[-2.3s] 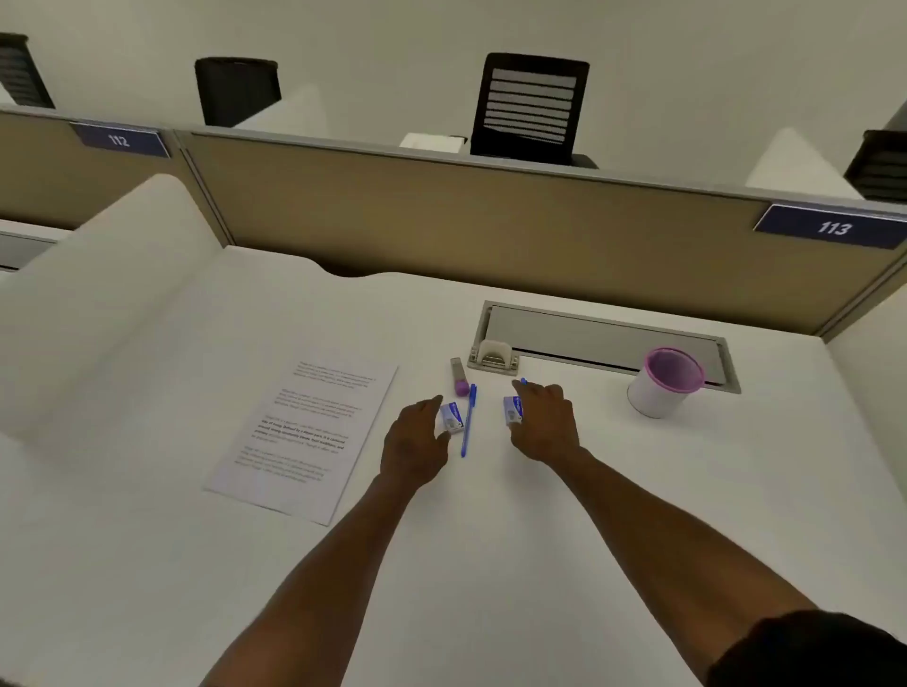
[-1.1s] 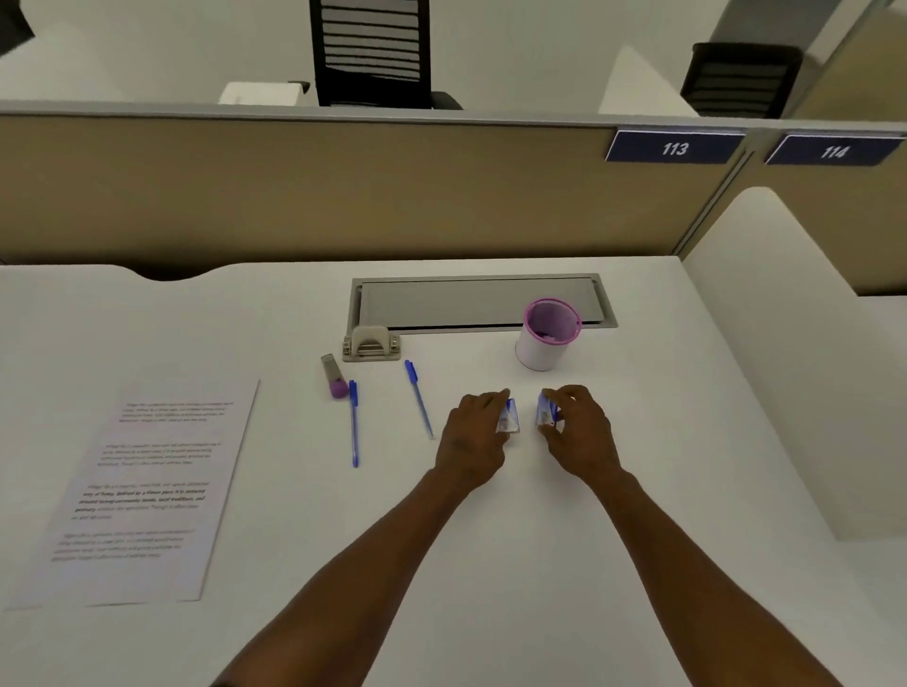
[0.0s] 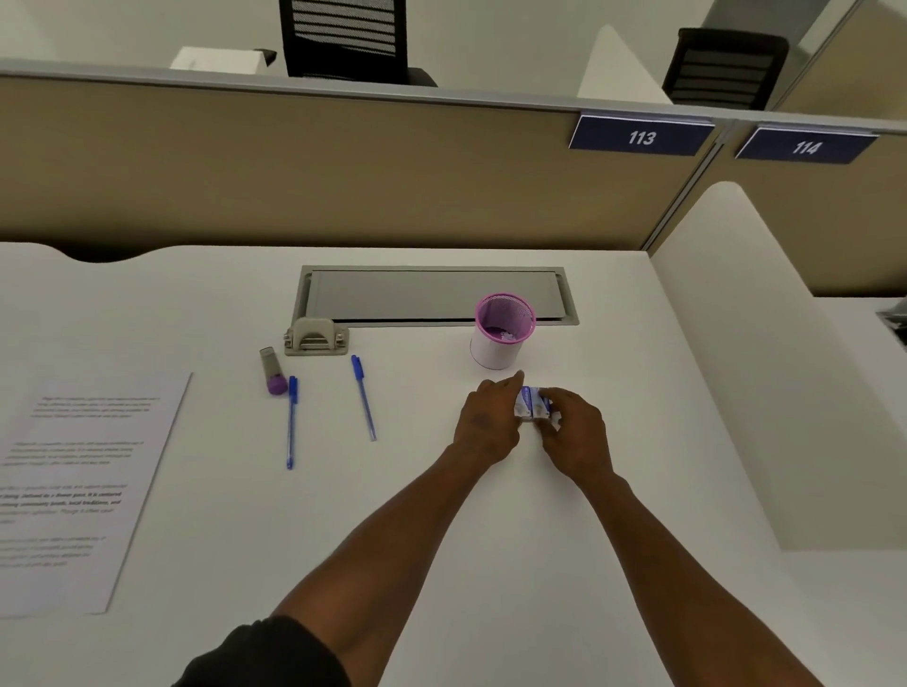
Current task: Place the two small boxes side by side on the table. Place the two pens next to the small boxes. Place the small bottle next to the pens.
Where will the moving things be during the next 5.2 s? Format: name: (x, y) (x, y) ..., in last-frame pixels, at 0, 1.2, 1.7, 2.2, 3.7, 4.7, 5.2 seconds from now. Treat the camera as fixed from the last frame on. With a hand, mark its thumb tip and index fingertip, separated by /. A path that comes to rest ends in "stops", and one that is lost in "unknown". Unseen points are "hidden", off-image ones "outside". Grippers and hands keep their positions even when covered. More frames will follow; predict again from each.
blue pen: (292, 422) (303, 417) (478, 434) (506, 404) stops
blue pen: (364, 397) (352, 395) (554, 410) (560, 394) (556, 411) (539, 411) (539, 411)
small clear bottle with purple cap: (272, 371) (272, 371) (272, 371) (272, 371) (272, 371) (269, 371) (410, 407)
left hand: (523, 415)/(516, 369) (302, 438)/(292, 436) (474, 464)/(472, 465) (501, 425)/(497, 427) (481, 433)/(470, 415) (259, 483)/(229, 440) (258, 488)/(233, 445)
right hand: (537, 420)/(540, 396) (361, 413)/(369, 411) (547, 435)/(553, 431) (560, 418)/(562, 415) (578, 421)/(574, 414) (254, 392)/(279, 381) (407, 424)/(421, 411)

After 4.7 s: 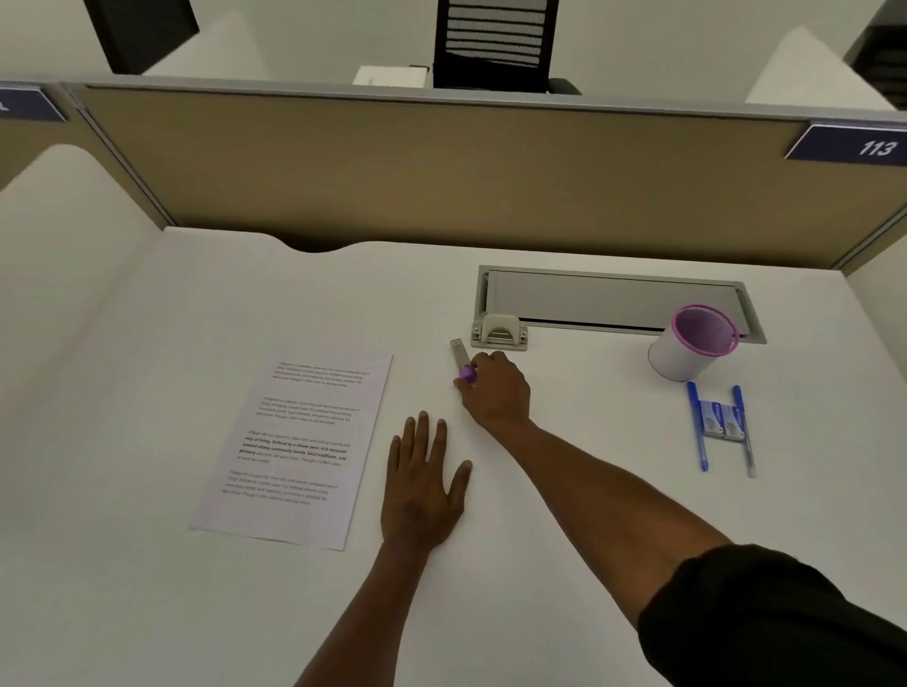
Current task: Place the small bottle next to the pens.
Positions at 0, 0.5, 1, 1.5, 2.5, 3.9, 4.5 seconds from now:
small clear bottle with purple cap: (462, 360) (617, 408) (779, 433) (760, 429) stops
right hand: (456, 377)/(474, 370) (623, 424)/(634, 413) (785, 408)/(802, 419) (763, 401)/(771, 411) (768, 403)/(767, 418) (690, 445)/(700, 432) (648, 435)/(667, 411)

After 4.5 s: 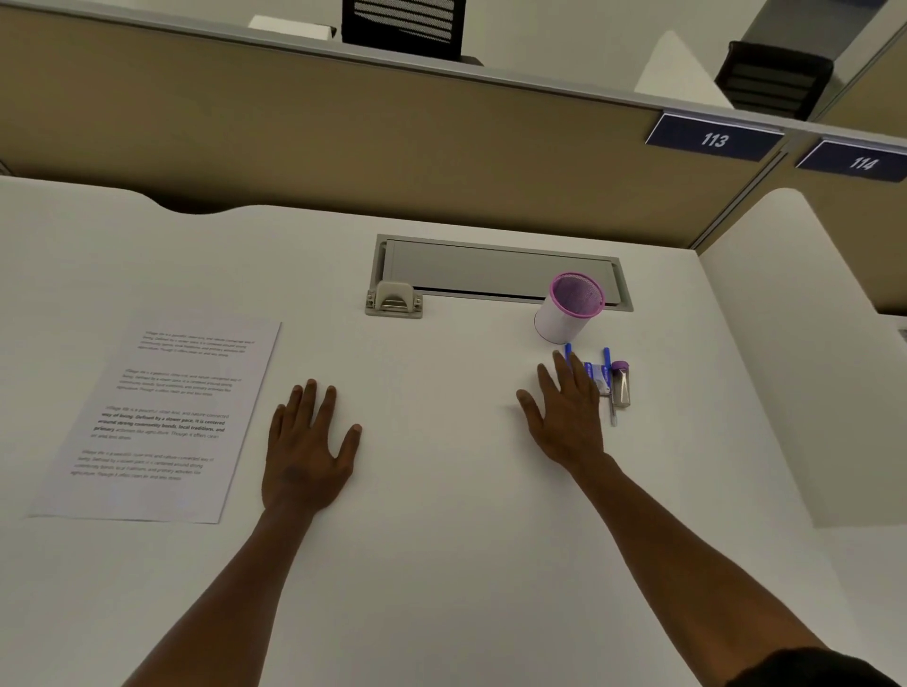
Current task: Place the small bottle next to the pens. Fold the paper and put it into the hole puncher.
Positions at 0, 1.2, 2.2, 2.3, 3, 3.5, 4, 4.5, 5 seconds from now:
printed white paper: (164, 414) (164, 414) (175, 415) (174, 414) (175, 398) (251, 396) (325, 390) (350, 394) (383, 369)
left hand: (353, 427)/(325, 387) (223, 414)/(170, 373) (107, 439)/(46, 427) (100, 433)/(44, 425) (66, 407)/(74, 392) (139, 379)/(149, 375) (201, 381)/(202, 385) (234, 391)/(226, 363) (277, 347)/(268, 321)
right hand: (526, 391)/(545, 370) (266, 407)/(300, 336) (184, 493)/(209, 410) (183, 493)/(210, 410) (202, 350)/(239, 299) (317, 325)/(312, 331) (406, 371)/(401, 372) (443, 372)/(435, 374) (476, 367)/(468, 376)

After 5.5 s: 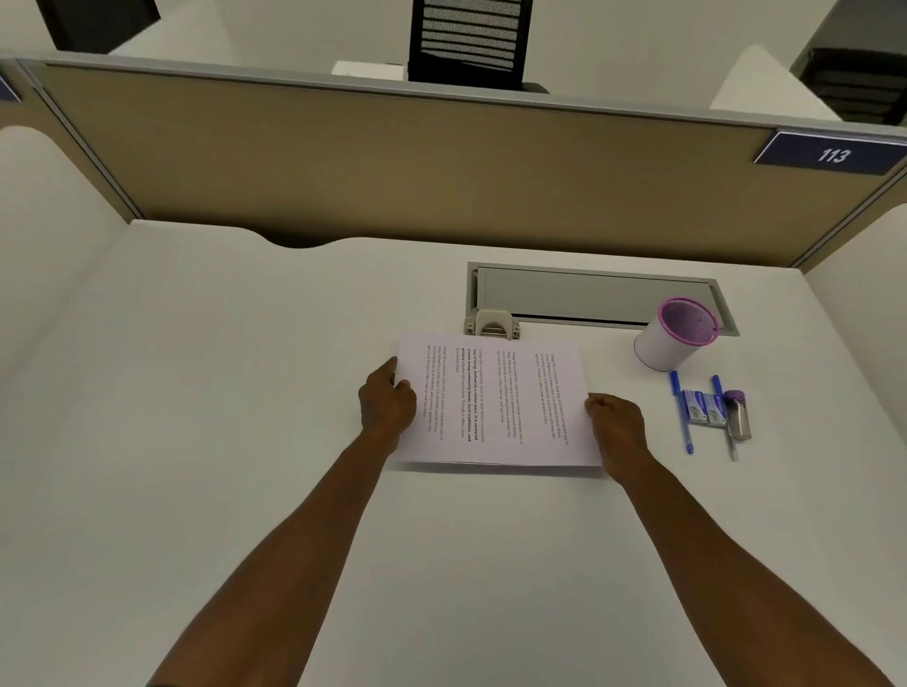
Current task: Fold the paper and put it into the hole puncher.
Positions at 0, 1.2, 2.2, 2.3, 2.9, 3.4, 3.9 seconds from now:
left hand: (402, 380)/(388, 359) (403, 371)/(390, 351) (430, 363)/(402, 335) (435, 359)/(415, 329) (441, 334)/(434, 301) stops
right hand: (591, 400)/(585, 408) (586, 379)/(580, 384) (574, 373)/(589, 365) (563, 366)/(582, 349) (476, 361)/(496, 311) stops

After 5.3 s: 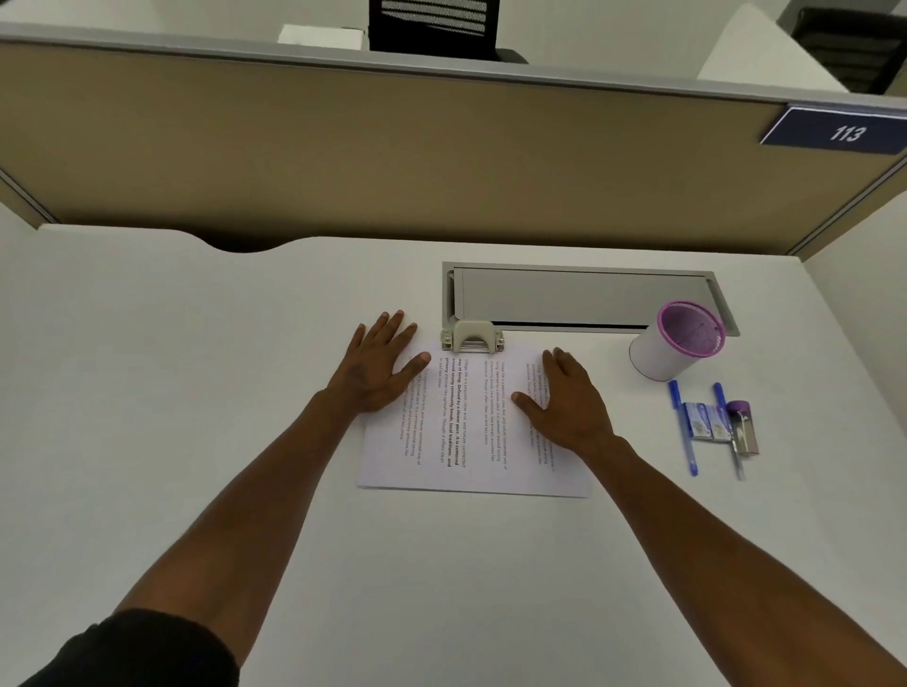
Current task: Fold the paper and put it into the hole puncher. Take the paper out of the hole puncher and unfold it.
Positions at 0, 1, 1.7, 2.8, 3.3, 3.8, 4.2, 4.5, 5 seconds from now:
printed white paper: (473, 416) (467, 458) (463, 472) (469, 486) (475, 497) (481, 446) (479, 451) (481, 448) (474, 456)
left hand: (422, 356)/(411, 321) (412, 391)/(407, 375) (381, 422)/(386, 422) (382, 444)/(393, 438) (387, 477)/(395, 462) (379, 444)/(382, 423) (382, 462)/(396, 444) (375, 457)/(390, 442) (366, 466)/(379, 445)
right hand: (516, 393)/(551, 349) (502, 425)/(528, 375) (557, 475)/(602, 441) (547, 502)/(591, 463) (550, 494)/(546, 481) (562, 449)/(557, 440) (563, 470)/(550, 469) (578, 467)/(565, 470) (568, 480)/(559, 476)

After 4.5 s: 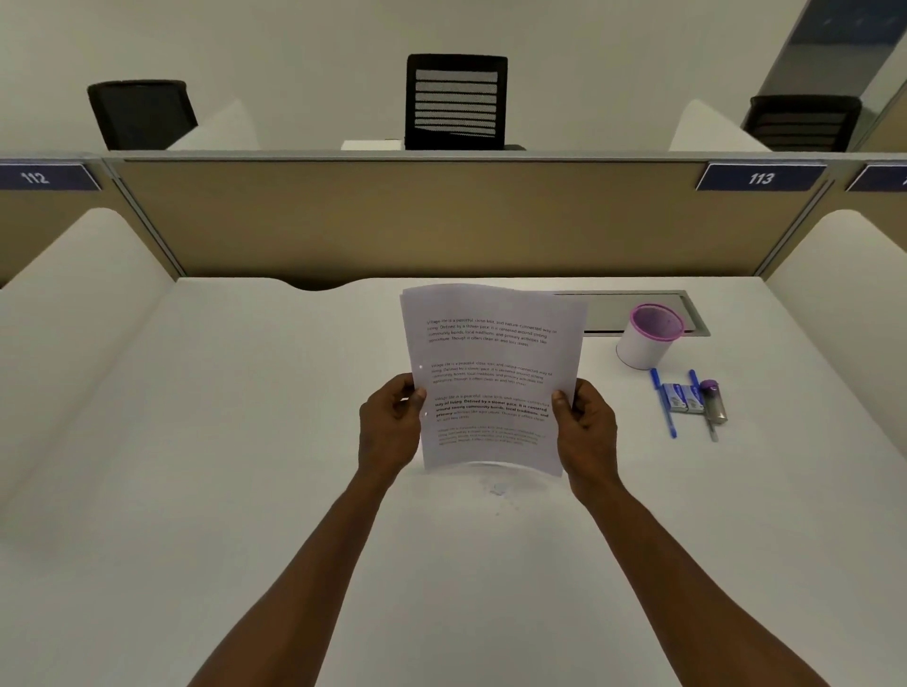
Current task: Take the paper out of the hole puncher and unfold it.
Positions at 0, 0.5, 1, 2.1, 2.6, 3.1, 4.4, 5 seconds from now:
printed white paper: (490, 381) (486, 389) (490, 392) (479, 371) (470, 382) (461, 370) (371, 397) (374, 380)
left hand: (418, 391)/(429, 380) (412, 401)/(421, 388) (414, 406)/(426, 393) (403, 380)/(409, 375) (394, 387)/(399, 376) (384, 388)/(388, 375) (308, 389)/(310, 386) (318, 373)/(315, 370)
right hand: (558, 392)/(548, 392) (552, 403)/(543, 394) (554, 406)/(545, 392) (548, 376)/(539, 364) (538, 385)/(526, 381) (526, 382)/(516, 377) (422, 383)/(416, 392) (424, 369)/(419, 377)

